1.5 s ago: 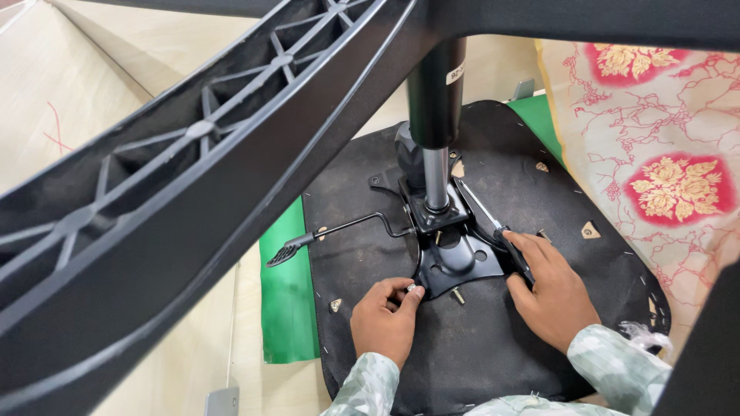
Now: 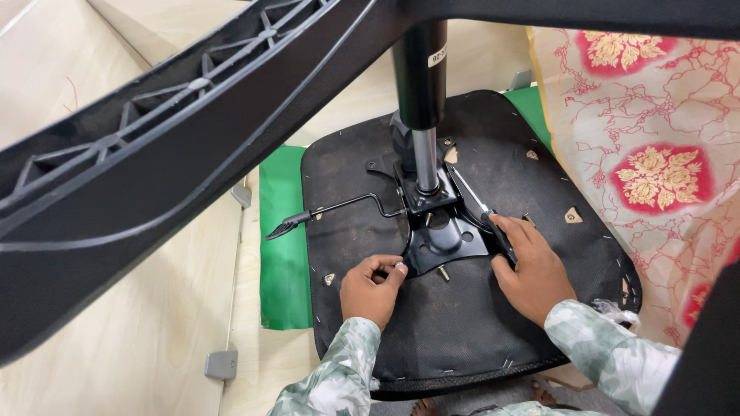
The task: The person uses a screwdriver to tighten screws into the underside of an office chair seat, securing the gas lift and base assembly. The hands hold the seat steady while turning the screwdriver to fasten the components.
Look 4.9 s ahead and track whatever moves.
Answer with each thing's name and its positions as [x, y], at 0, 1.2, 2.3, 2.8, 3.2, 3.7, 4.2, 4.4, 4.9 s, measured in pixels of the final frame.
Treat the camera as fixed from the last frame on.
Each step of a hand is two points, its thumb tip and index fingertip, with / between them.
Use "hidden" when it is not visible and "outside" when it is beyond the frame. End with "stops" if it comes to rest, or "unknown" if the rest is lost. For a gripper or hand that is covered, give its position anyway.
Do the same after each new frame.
black-handled screwdriver: [490, 223] [489, 230] [461, 276] [395, 264] [347, 256] [293, 246] [296, 262] [294, 267] [274, 262]
left hand: [403, 268]/[400, 260] [419, 267]/[415, 256] [359, 258]/[367, 253] [337, 302]/[333, 297] [323, 294]/[325, 289] [324, 291]/[319, 290] [323, 292]/[323, 288] [320, 290]/[324, 283] [313, 289]/[316, 288]
right hand: [500, 255]/[496, 215] [493, 261]/[493, 222] [479, 274]/[489, 265] [346, 260]/[362, 247] [341, 255]/[358, 243] [327, 263]/[344, 251] [321, 262]/[337, 251] [310, 255]/[326, 244] [265, 249]/[272, 238]

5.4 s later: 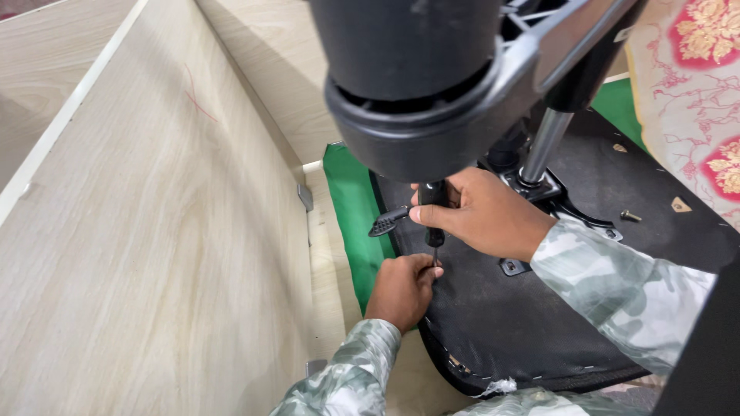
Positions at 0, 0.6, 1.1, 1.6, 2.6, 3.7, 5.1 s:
black-handled screwdriver: [435, 226] [436, 224] [424, 233] [443, 234] [452, 230] [441, 230] [447, 140]
small metal screw: [436, 267] [433, 277] [435, 275] [437, 277] [433, 283] hidden hidden
left hand: [439, 268]/[437, 265] [436, 268]/[432, 266] [418, 270]/[435, 267] [420, 275]/[439, 268] [425, 281]/[435, 270] [440, 277]/[434, 271] [459, 222]/[449, 219]
right hand: [414, 215]/[416, 204] [417, 188]/[411, 198] [420, 196]/[416, 224] [444, 177]/[431, 200] [445, 187]/[431, 200] [436, 183]/[421, 205] [451, 184]/[434, 165]

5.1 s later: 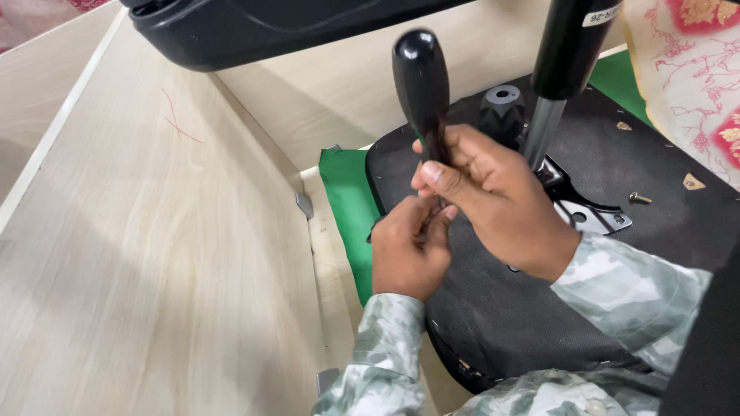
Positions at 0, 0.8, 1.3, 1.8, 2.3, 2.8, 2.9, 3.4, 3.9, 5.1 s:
black-handled screwdriver: [430, 127] [418, 229] [411, 240] [419, 238] [425, 224] [439, 223] [435, 221] [418, 225] [417, 219] [410, 225]
left hand: [449, 209]/[440, 206] [430, 272]/[428, 266] [431, 272]/[424, 269] [434, 274]/[429, 269] [434, 278]/[432, 267] [437, 280]/[437, 274] [434, 278]/[436, 268] [432, 277]/[425, 269] [429, 275]/[422, 266] [432, 279]/[430, 257]
right hand: [436, 170]/[420, 153] [417, 189]/[402, 239] [401, 196]/[394, 232] [421, 187]/[402, 216] [428, 164]/[405, 196] [446, 160]/[432, 189] [440, 170]/[430, 189] [420, 172]/[406, 185] [409, 174]/[406, 191] [399, 171]/[392, 205]

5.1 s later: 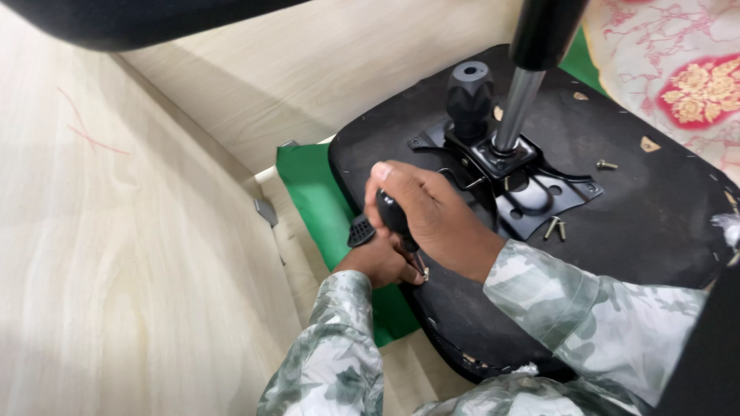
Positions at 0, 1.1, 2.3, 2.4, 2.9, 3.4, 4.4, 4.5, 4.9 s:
black-handled screwdriver: [401, 231] [408, 226] [405, 232] [405, 230] [401, 231] [396, 234] [402, 250] [399, 254] [400, 240]
small metal screw: [425, 274] [425, 273] [424, 274] [424, 273] [425, 278] [422, 276] [420, 277] [420, 279] [412, 289]
left hand: [424, 280]/[418, 256] [417, 277]/[418, 272] [414, 275]/[415, 269] [414, 276]/[416, 271] [416, 280]/[416, 274] [415, 277]/[414, 272] [413, 278]/[412, 272] [417, 279]/[415, 276] [385, 236]/[359, 243]
right hand: [382, 170]/[377, 210] [399, 166]/[381, 193] [389, 180]/[376, 208] [396, 173]/[381, 206] [390, 164]/[377, 204] [385, 175]/[374, 203] [382, 204]/[363, 219] [376, 205]/[363, 217] [385, 194]/[363, 213]

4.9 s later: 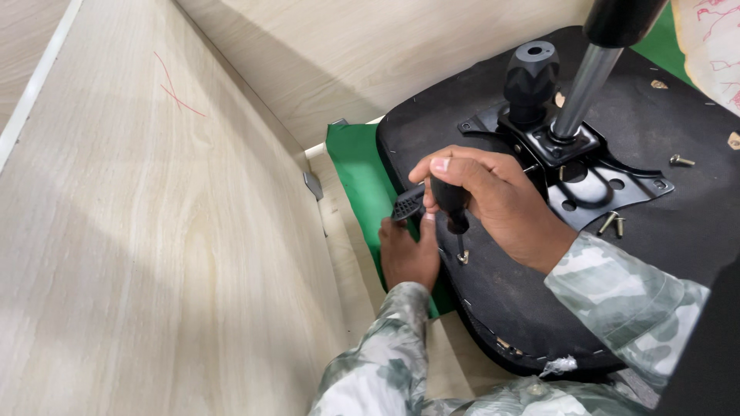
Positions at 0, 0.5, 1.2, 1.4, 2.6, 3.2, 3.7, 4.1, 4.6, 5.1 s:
black-handled screwdriver: [454, 210] [443, 208] [439, 206] [447, 200] [450, 205] [462, 204] [452, 196] [443, 204] [456, 194] [453, 195]
small metal screw: [464, 257] [449, 253] [448, 252] [449, 251] [451, 249] [454, 251] stops
left hand: [429, 215]/[403, 221] [442, 209]/[411, 210] [439, 203]/[413, 215] stops
right hand: [444, 165]/[419, 183] [445, 156]/[416, 182] [431, 157]/[421, 174] [450, 144]/[425, 171] [443, 141]/[429, 181] [455, 145]/[448, 161] [449, 144]/[432, 157] [435, 155]/[419, 184] [454, 129]/[438, 163] [445, 146]/[442, 156]

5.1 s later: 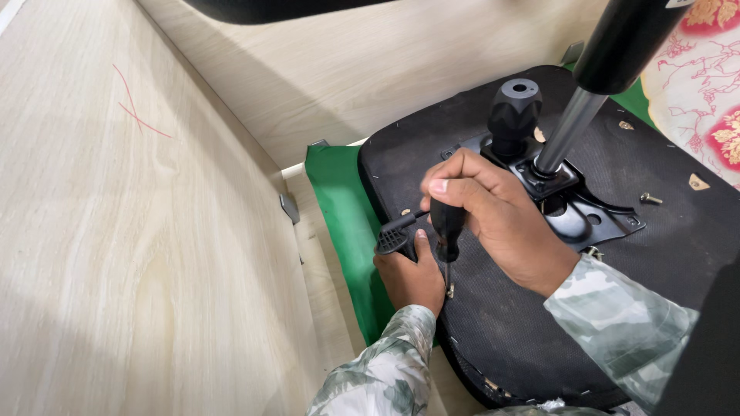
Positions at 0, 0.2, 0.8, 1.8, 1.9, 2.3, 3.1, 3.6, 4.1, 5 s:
black-handled screwdriver: [446, 235] [446, 236] [455, 234] [441, 251] [442, 251] [446, 241] [447, 243] [451, 244] stops
right hand: [440, 182]/[435, 192] [448, 187]/[430, 188] [456, 178]/[430, 189] [423, 216]/[411, 230] [425, 213]/[416, 222] [442, 192]/[423, 198] [436, 193]/[415, 214] [446, 182]/[424, 214] [447, 176]/[426, 216] [452, 187]/[426, 199]

